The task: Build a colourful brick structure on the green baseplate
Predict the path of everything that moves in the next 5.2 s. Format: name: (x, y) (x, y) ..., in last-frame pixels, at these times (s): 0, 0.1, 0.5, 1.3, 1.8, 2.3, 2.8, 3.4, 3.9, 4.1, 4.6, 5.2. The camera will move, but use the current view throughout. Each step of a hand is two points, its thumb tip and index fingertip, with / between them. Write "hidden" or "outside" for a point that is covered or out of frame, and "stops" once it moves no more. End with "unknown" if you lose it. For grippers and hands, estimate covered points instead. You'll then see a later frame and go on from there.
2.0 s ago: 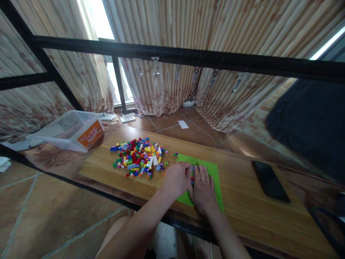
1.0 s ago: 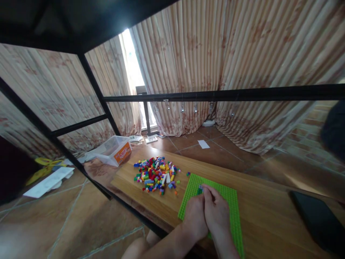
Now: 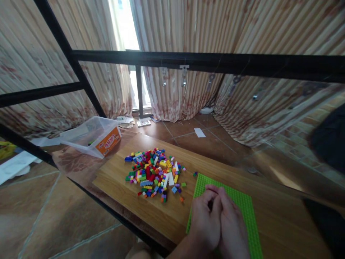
multicoloured brick cluster: hidden hidden hidden hidden hidden hidden (136, 174) (189, 191) (197, 194) (199, 199) (201, 198) (202, 198)
left hand: (221, 197)/(228, 208) (217, 194)/(225, 204) (214, 196)/(223, 205) (210, 191)/(218, 201) (176, 172)/(179, 177) (147, 177)/(139, 175) (145, 170)/(141, 171) (183, 181)/(188, 191) (195, 182)/(194, 191) (196, 184)/(195, 195) (201, 187)/(200, 200) (195, 187)/(199, 200)
right hand: (218, 189)/(208, 188) (217, 187)/(205, 188) (216, 190)/(202, 193) (212, 185)/(199, 190) (207, 189)/(198, 190) (198, 197)/(194, 197) (194, 194)/(190, 194) (202, 192)/(197, 182) (200, 195)/(198, 183) (205, 194)/(198, 186) (208, 193)/(202, 202) (210, 194)/(200, 200)

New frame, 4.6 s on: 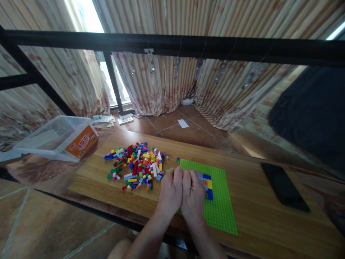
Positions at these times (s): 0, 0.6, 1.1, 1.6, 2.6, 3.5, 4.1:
multicoloured brick cluster: (180, 179) (182, 179) (186, 178) (182, 178) (175, 174) (182, 176) (182, 178)
left hand: (180, 169)/(180, 181) (176, 171)/(179, 181) (173, 169)/(178, 179) (170, 165)/(176, 178) (169, 164)/(172, 171) (180, 172)/(179, 176) (179, 170)/(181, 177)
right hand: (186, 173)/(182, 182) (188, 174)/(180, 181) (194, 170)/(186, 173) (188, 169)/(182, 173) (179, 170)/(178, 175) (185, 166)/(182, 174) (183, 169)/(178, 174)

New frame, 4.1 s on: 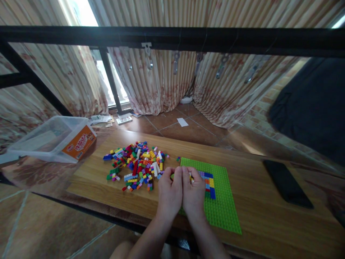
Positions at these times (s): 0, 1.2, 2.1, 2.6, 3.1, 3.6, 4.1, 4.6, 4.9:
multicoloured brick cluster: (183, 178) (180, 177) (141, 159) hidden hidden hidden hidden hidden hidden
small lime green and pink brick cluster: hidden hidden hidden (137, 159) (147, 162) (164, 164) (173, 163) (154, 164) (153, 164)
small white brick: hidden hidden hidden hidden hidden hidden (177, 168) (165, 169) (164, 169)
left hand: (180, 169)/(182, 176) (173, 168)/(176, 175) (136, 161)/(138, 163) (133, 156)/(137, 163) (146, 160)/(148, 157) (166, 163)/(168, 158) (173, 162)/(174, 158) (154, 156)/(155, 157) (154, 161)/(160, 158)
right hand: (184, 168)/(179, 173) (182, 166)/(178, 174) (143, 156)/(144, 157) (142, 165)/(143, 156) (152, 160)/(150, 159) (168, 165)/(167, 164) (181, 164)/(178, 165) (168, 165)/(166, 167) (166, 162)/(163, 165)

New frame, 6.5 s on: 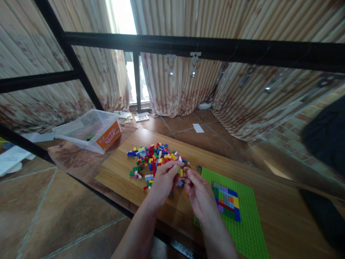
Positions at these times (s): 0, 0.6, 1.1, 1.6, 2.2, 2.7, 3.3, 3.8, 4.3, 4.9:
green and orange brick cluster: hidden hidden hidden hidden (154, 161) (161, 166) (131, 163) (123, 164) hidden hidden
small pink brick cluster: hidden hidden hidden hidden hidden hidden hidden hidden (155, 154) (163, 158)
left hand: (181, 165)/(184, 164) (149, 174)/(149, 171) (146, 175)/(148, 169) (146, 170)/(147, 169) (152, 160)/(156, 156) (162, 161)/(164, 163) (128, 160)/(132, 160) (118, 161)/(124, 160) unknown
right hand: (188, 171)/(186, 171) (166, 165)/(164, 162) (156, 158)/(157, 160) (154, 160)/(157, 156) (155, 160)/(154, 156) (159, 165)/(159, 163) (158, 160)/(159, 157) (139, 157)/(144, 158) (153, 153)/(154, 154) (164, 159)/(163, 155)

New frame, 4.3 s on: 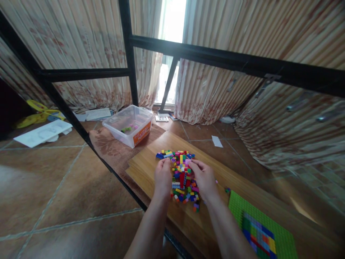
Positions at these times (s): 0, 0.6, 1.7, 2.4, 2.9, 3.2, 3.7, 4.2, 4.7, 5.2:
small pink brick cluster: (188, 163) (201, 170) (192, 165) (187, 165) (184, 163) (182, 163) (181, 163) (179, 163) (183, 163) (187, 167)
right hand: (188, 161)/(185, 161) (203, 173)/(198, 167) (196, 164)/(190, 167) (191, 162)/(184, 167) (184, 161)/(179, 165) (186, 162)/(179, 166) (183, 161)/(180, 169) (181, 162)/(180, 169) (185, 159)/(181, 164) (191, 158)/(185, 165)

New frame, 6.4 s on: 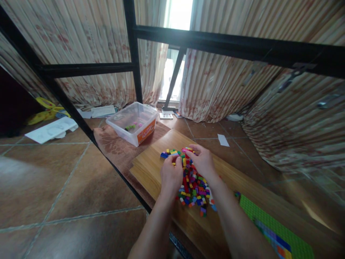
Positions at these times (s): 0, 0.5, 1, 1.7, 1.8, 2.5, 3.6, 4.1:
red and multicoloured brick cluster: (187, 152) (197, 161) (204, 166) (202, 172) stops
left hand: (180, 157)/(182, 158) (201, 161)/(200, 157) unknown
right hand: (186, 151)/(186, 147) (203, 162)/(197, 157) (208, 164)/(202, 163) (205, 168)/(199, 168) (206, 168)/(199, 168) (210, 165)/(202, 166) (208, 169)/(201, 177) (212, 169)/(201, 172)

